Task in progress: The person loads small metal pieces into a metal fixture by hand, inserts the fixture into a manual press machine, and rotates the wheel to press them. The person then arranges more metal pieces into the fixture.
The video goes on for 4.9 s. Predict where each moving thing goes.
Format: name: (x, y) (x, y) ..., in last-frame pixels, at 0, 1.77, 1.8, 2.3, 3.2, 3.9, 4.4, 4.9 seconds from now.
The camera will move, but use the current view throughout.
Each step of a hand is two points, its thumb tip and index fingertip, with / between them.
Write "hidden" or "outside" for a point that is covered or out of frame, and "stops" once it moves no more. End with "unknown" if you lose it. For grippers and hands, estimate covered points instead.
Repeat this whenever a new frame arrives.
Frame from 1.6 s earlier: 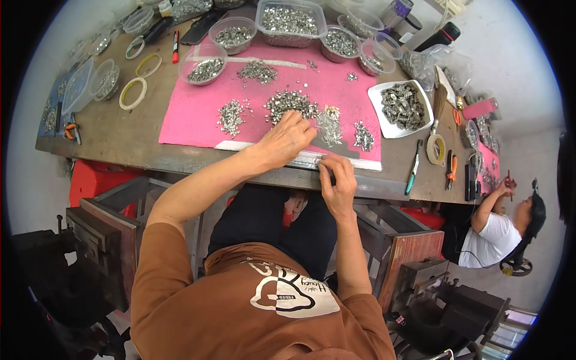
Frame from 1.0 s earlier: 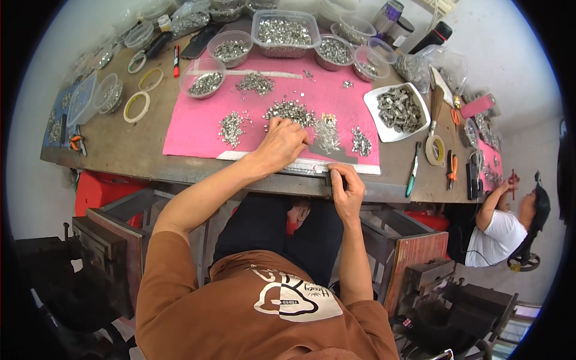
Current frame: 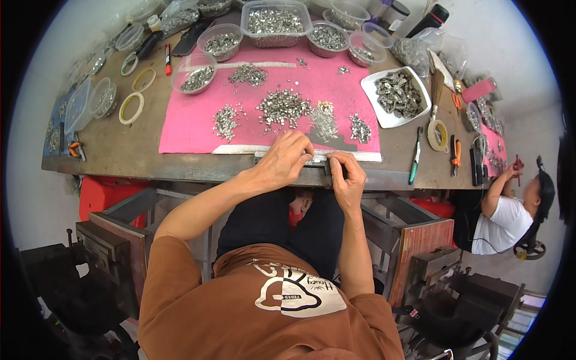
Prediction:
left hand: (307, 157)/(307, 151) (304, 131)/(305, 127) (304, 134)/(306, 131) (307, 158)/(309, 154) (313, 163)/(312, 157) (267, 133)/(265, 129) (266, 139)/(265, 136) (274, 147)/(275, 144)
right hand: (332, 159)/(331, 156) (333, 159)/(332, 156) (333, 159)/(332, 156) (332, 159)/(331, 155) (334, 158)/(333, 155) (281, 127)/(283, 124) (298, 157)/(299, 154) (298, 158)/(299, 154)

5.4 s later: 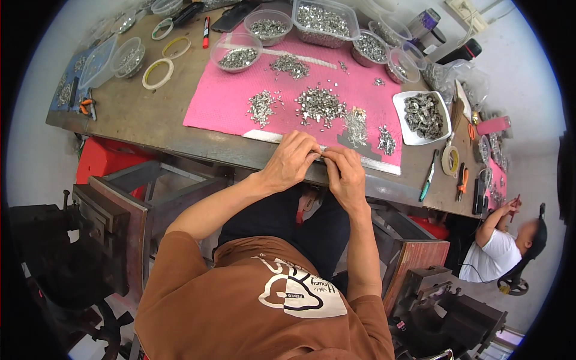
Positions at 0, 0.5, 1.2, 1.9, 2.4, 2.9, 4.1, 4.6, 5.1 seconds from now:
long steel fixture: (312, 157) (314, 157) (317, 157) (317, 157) (314, 156) (325, 160) stops
left hand: (315, 154)/(313, 151) (317, 160)/(318, 153) (305, 121)/(302, 116) (289, 135)/(291, 131) (292, 133)/(292, 130) (321, 156)/(320, 153) (298, 78)/(300, 66) (296, 68)/(296, 65) (292, 66)/(292, 62)
right hand: (327, 158)/(327, 153) (315, 127)/(314, 122) (336, 139)/(340, 137) (338, 148)/(340, 145) (331, 159)/(334, 157) (343, 158)/(343, 153) (320, 118)/(323, 116) (336, 143)/(341, 141) (343, 154)/(346, 153)

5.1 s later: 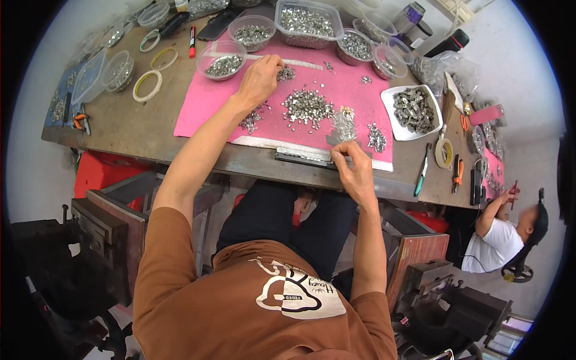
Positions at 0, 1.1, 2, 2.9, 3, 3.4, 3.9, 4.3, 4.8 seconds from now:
long steel fixture: (309, 158) (309, 158) (309, 158) (309, 158) (309, 158) (319, 163) stops
left hand: (278, 70)/(279, 65) (307, 139)/(310, 137) (313, 146)/(316, 142) (310, 139)/(312, 135) (313, 146)/(313, 143) (318, 159)/(318, 155) (316, 166)/(319, 158) (313, 166)/(322, 149) (313, 169)/(317, 146)
right hand: (333, 154)/(336, 153) (340, 153)/(341, 151) (279, 84)/(276, 81) (299, 83)/(300, 79) (319, 102)/(320, 96) (346, 155)/(347, 152) (333, 161)/(335, 158) (329, 161)/(332, 157) (342, 177)/(349, 156)

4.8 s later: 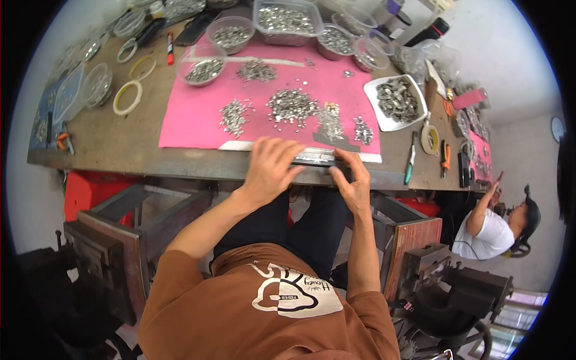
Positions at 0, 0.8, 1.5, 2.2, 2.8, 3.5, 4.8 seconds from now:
long steel fixture: (307, 159) (398, 223) (429, 268) (429, 270) (430, 270) (432, 268) (422, 243)
left hand: (300, 168)/(303, 145) (367, 199)/(376, 191) (431, 257)/(436, 252) (406, 283)/(431, 260) (409, 284)/(433, 262) (413, 282)/(434, 260) (400, 231)/(408, 224)
right hand: (329, 172)/(335, 151) (381, 245)/(399, 235) (407, 273)/(416, 281) outside outside outside unknown

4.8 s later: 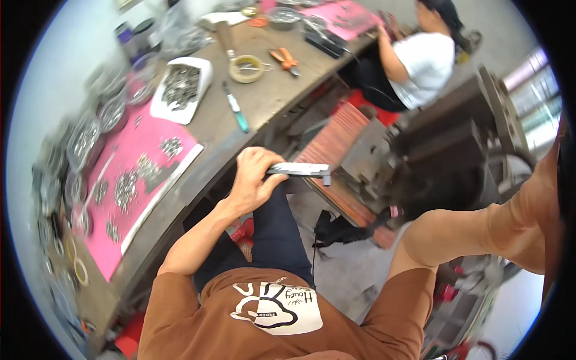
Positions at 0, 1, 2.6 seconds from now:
long steel fixture: (297, 170) (162, 221) (166, 205)
left hand: (280, 176)/(278, 163) (161, 232)/(150, 226) (163, 220)/(151, 214)

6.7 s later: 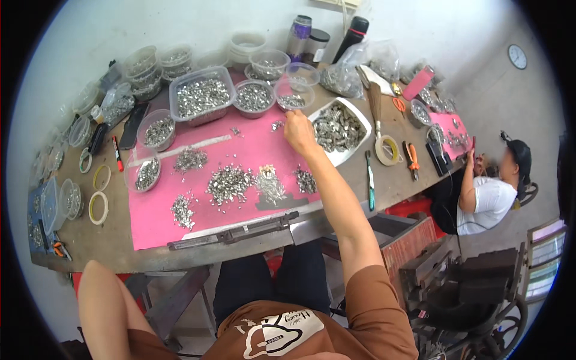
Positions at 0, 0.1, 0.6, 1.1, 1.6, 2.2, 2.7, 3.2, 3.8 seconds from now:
right hand: (287, 119)/(288, 118) (288, 122)/(290, 122) (301, 157)/(298, 154) (295, 168)/(298, 166) (302, 200)/(305, 199) (299, 201)/(302, 200) (283, 216)/(286, 214) (279, 220)/(278, 216) (289, 211)/(290, 207)

